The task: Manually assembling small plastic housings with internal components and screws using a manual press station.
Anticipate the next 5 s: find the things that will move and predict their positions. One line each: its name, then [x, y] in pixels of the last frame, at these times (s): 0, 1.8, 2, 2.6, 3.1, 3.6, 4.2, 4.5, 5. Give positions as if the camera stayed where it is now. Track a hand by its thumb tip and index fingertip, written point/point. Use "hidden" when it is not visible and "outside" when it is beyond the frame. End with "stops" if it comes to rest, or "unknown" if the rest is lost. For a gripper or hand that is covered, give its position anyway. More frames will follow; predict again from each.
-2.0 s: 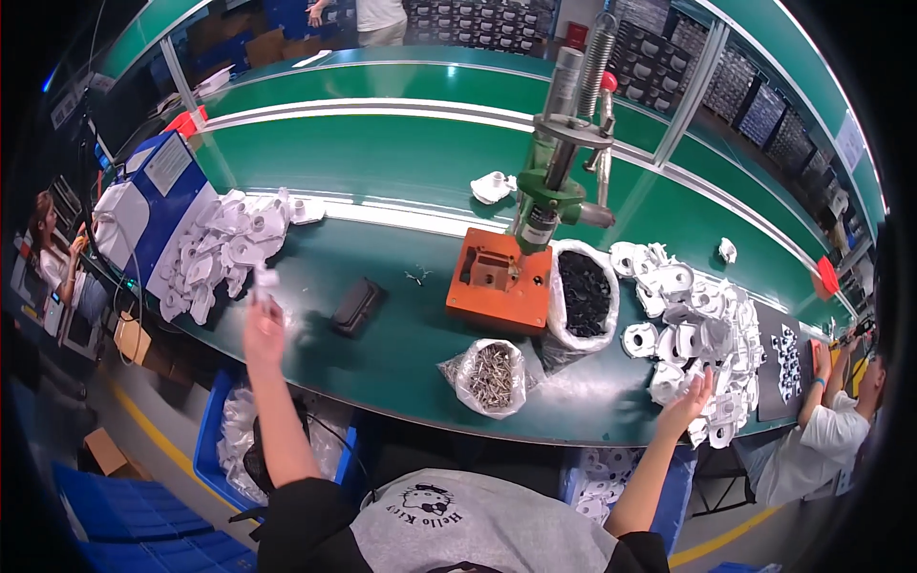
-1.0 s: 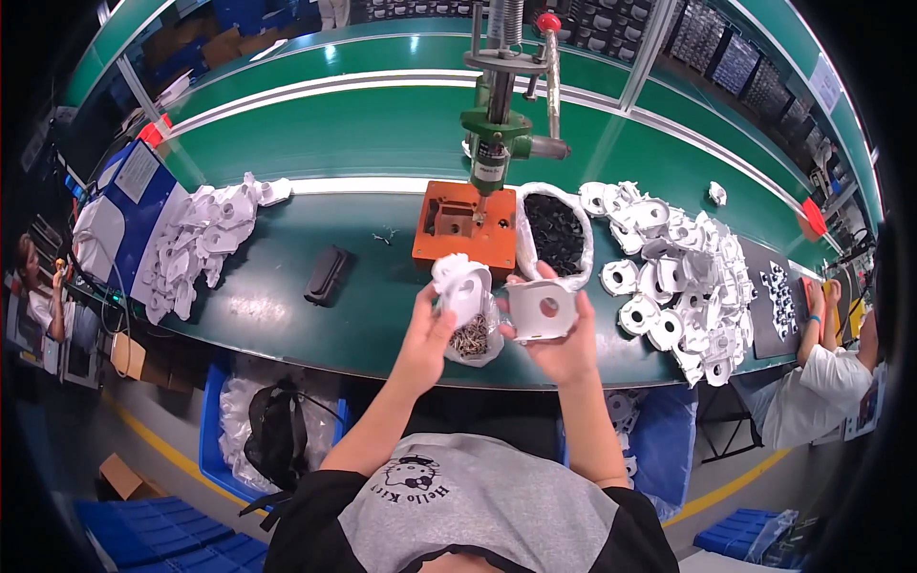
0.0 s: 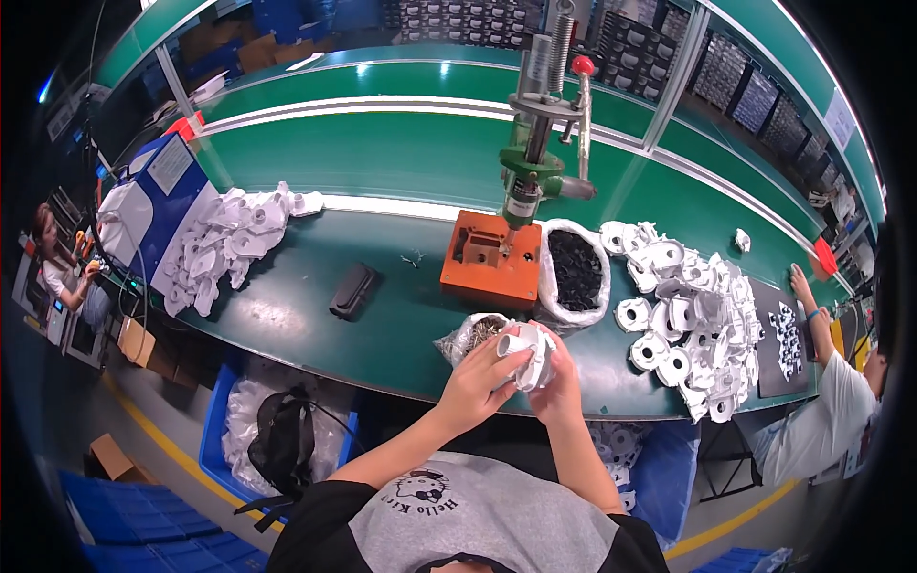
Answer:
white oblong plastic housing: [523, 351] [494, 246] [495, 246] [485, 246] stops
white plastic cover with hole: [537, 365] [504, 255] stops
small black plastic insert: hidden hidden hidden hidden hidden [569, 262] [512, 248] [507, 254] [505, 252]
left hand: [514, 382]/[527, 349] [483, 258]/[486, 248] [478, 261]/[480, 252] [478, 268]/[483, 257] [485, 268]/[485, 260] stops
right hand: [555, 349]/[531, 323] [574, 356]/[566, 351] [574, 320]/[569, 314] [554, 279]/[559, 266] [562, 279]/[566, 275] [570, 261]/[569, 264] [513, 249]/[514, 246] [511, 252]/[511, 251] [510, 254]/[523, 238]

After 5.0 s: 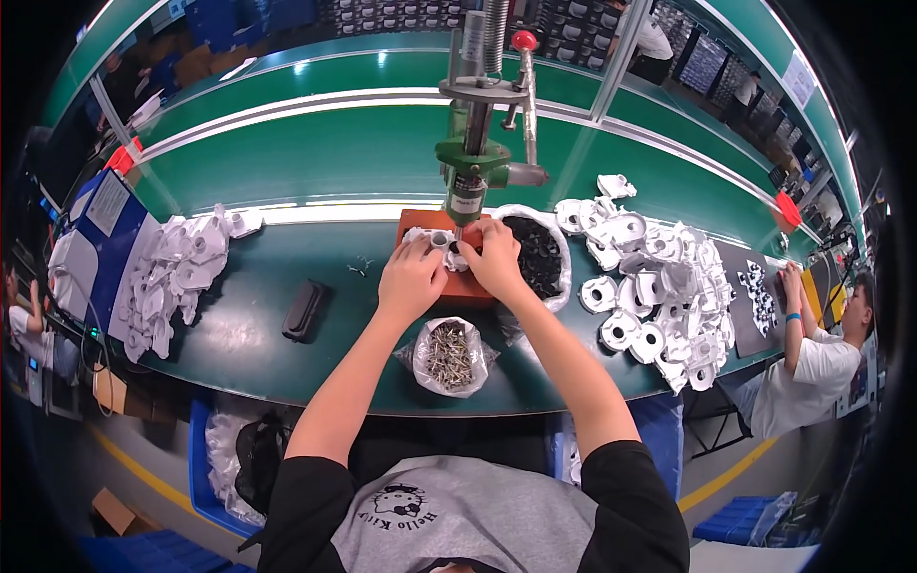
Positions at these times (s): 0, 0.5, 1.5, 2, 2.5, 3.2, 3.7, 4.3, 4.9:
small metal pin: hidden hidden [440, 337] [474, 252] [462, 243] [462, 243] hidden hidden hidden
press lever with red knob: [529, 103] [529, 103] [529, 103] [529, 103] [529, 103] [529, 103] [529, 103] [541, 105] [558, 84]
left hand: [438, 264]/[435, 256] [436, 266]/[434, 255] [439, 262]/[434, 257] [439, 264]/[434, 257] [439, 264]/[436, 257] [440, 263]/[435, 258] [439, 264]/[437, 251] [444, 269]/[456, 246] [442, 270]/[441, 257]
right hand: [461, 249]/[473, 230] [451, 333]/[447, 309] [445, 342]/[446, 338] [476, 249]/[479, 252] [462, 242]/[471, 238] [460, 242]/[470, 239] [494, 207]/[494, 208] [532, 18]/[535, 20] outside

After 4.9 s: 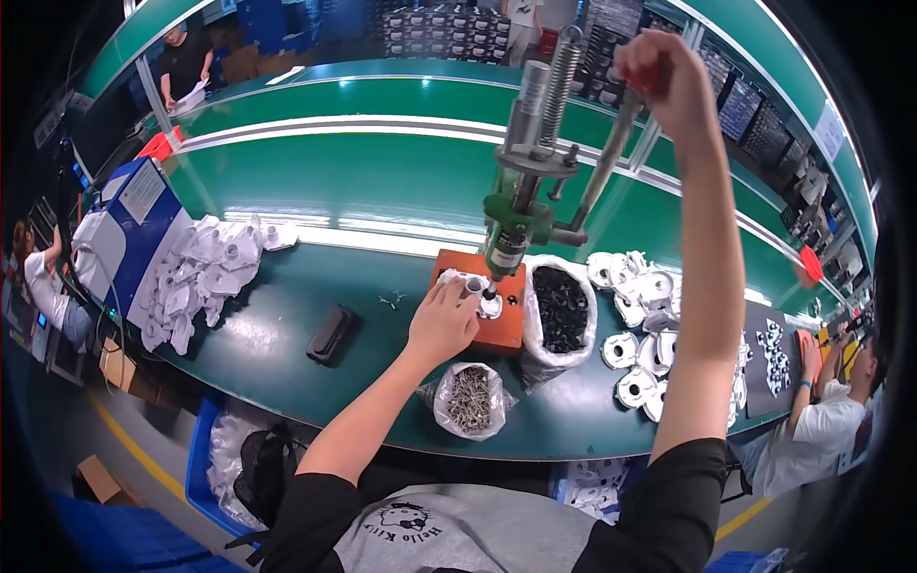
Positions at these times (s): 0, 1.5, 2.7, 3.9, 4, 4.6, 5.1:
white oblong plastic housing: [470, 288] [478, 285] [435, 201] stops
press lever with red knob: [609, 155] [575, 161] stops
white oblong plastic housing: hidden hidden [254, 234] [316, 354] [382, 386] [483, 441] [493, 437]
white plastic cover with hole: [635, 388] [624, 390] [632, 391] [618, 404] [598, 410] [499, 460] [508, 452]
left hand: [469, 312]/[470, 299] [467, 288]/[462, 265] [262, 246]/[250, 227] [294, 351]/[311, 345] [362, 382]/[377, 369] [477, 452]/[478, 443] [491, 445]/[495, 446]
right hand: [652, 31]/[648, 59] [618, 387]/[631, 361] [613, 414]/[629, 393] [616, 403]/[629, 381] [593, 412]/[610, 382] [489, 473]/[504, 419] [499, 451]/[514, 415]

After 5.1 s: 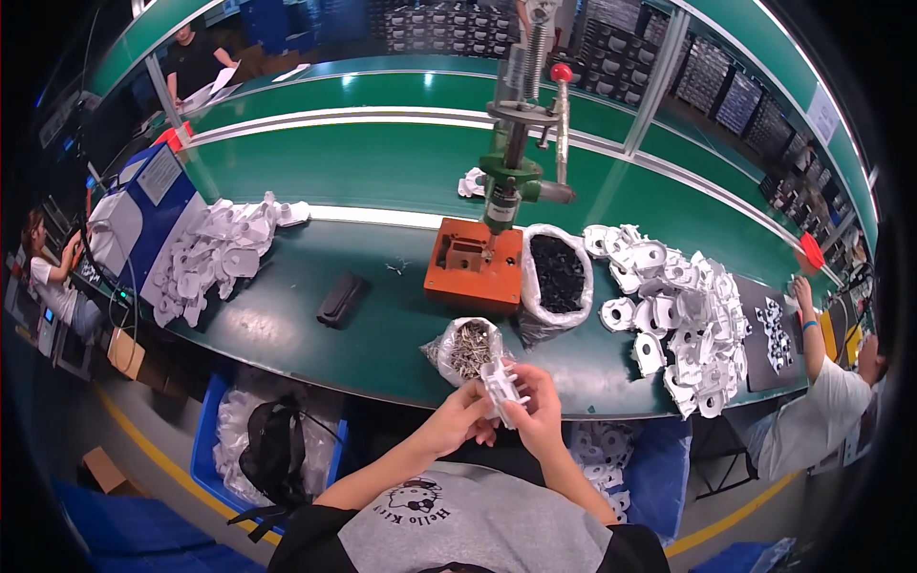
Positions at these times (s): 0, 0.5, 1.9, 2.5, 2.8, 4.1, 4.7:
white oblong plastic housing: [494, 390] [483, 383] [478, 260] [469, 252] stops
white plastic cover with hole: [507, 390] [494, 389] [488, 266] stops
left hand: [492, 397]/[496, 400] [477, 389]/[484, 380] [459, 276]/[461, 270] [456, 268]/[455, 263] [464, 275]/[463, 262] stops
right hand: [501, 402]/[514, 367] [489, 404]/[499, 364] [516, 386]/[501, 393] [543, 373]/[530, 379] [552, 336]/[545, 334] [504, 251]/[503, 241] [491, 265]/[492, 259]

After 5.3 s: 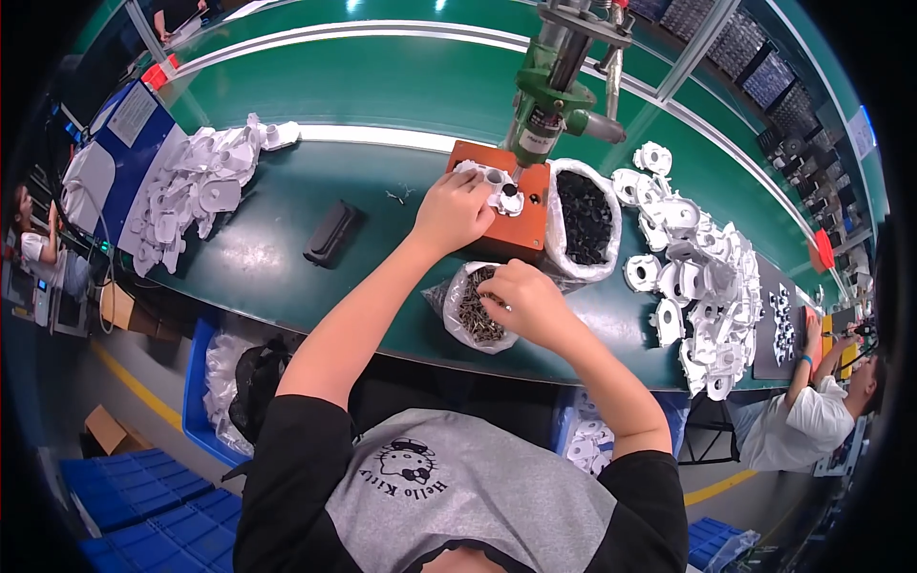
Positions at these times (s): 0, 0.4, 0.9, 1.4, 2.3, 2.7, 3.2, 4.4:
small metal pin: hidden hidden hidden [464, 310] [519, 185] [517, 183] [521, 185] hidden
right hand: [488, 300]/[488, 292] [482, 306]/[481, 298] [464, 314]/[468, 306] [470, 309]/[472, 304] [527, 186]/[528, 191] [526, 185]/[528, 190] [524, 185]/[530, 189] [631, 43]/[615, 48]

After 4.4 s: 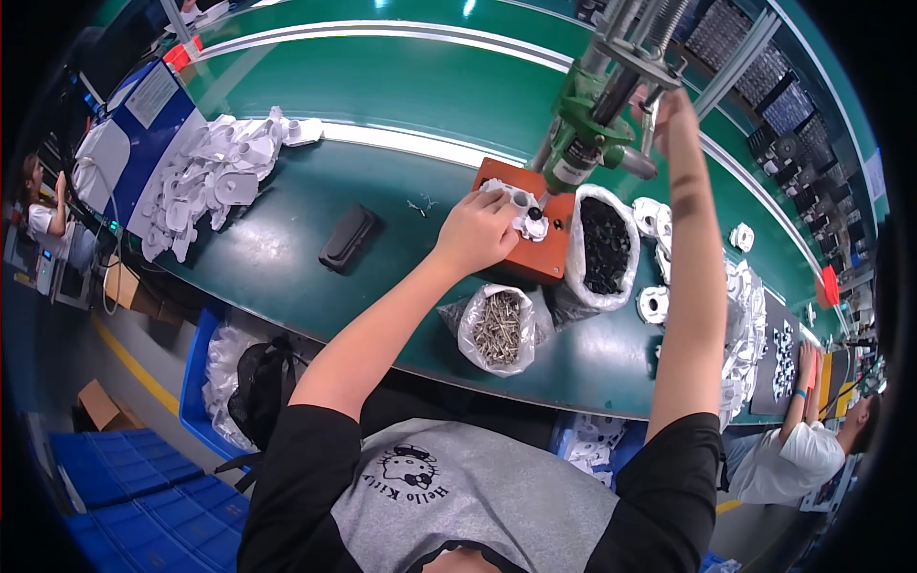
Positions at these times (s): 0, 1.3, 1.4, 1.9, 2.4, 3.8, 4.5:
press lever with red knob: [655, 100] [699, 117] [674, 111] [659, 97] stops
white oblong plastic housing: [514, 203] [548, 212] [558, 212] [639, 231] [499, 192] [504, 111] [504, 111]
white plastic cover with hole: [533, 226] [527, 227] [531, 226] [524, 215] [454, 171] hidden hidden
white oblong plastic housing: hidden hidden hidden hidden [240, 186] [254, 227] [317, 273]
white plastic cover with hole: [677, 359] [677, 359] [677, 359] [670, 364] [665, 367] [627, 373] [614, 375]
left hand: [506, 225]/[510, 208] [508, 221]/[503, 185] [515, 218]/[511, 183] [508, 209]/[501, 178] [411, 167]/[400, 162] [239, 225]/[248, 215] [290, 273]/[305, 251]
right hand: [669, 75]/[651, 78] [770, 97]/[756, 67] [707, 65]/[710, 38] [670, 326]/[697, 307] [637, 387]/[659, 369] [652, 370]/[656, 357] [600, 389]/[630, 353]

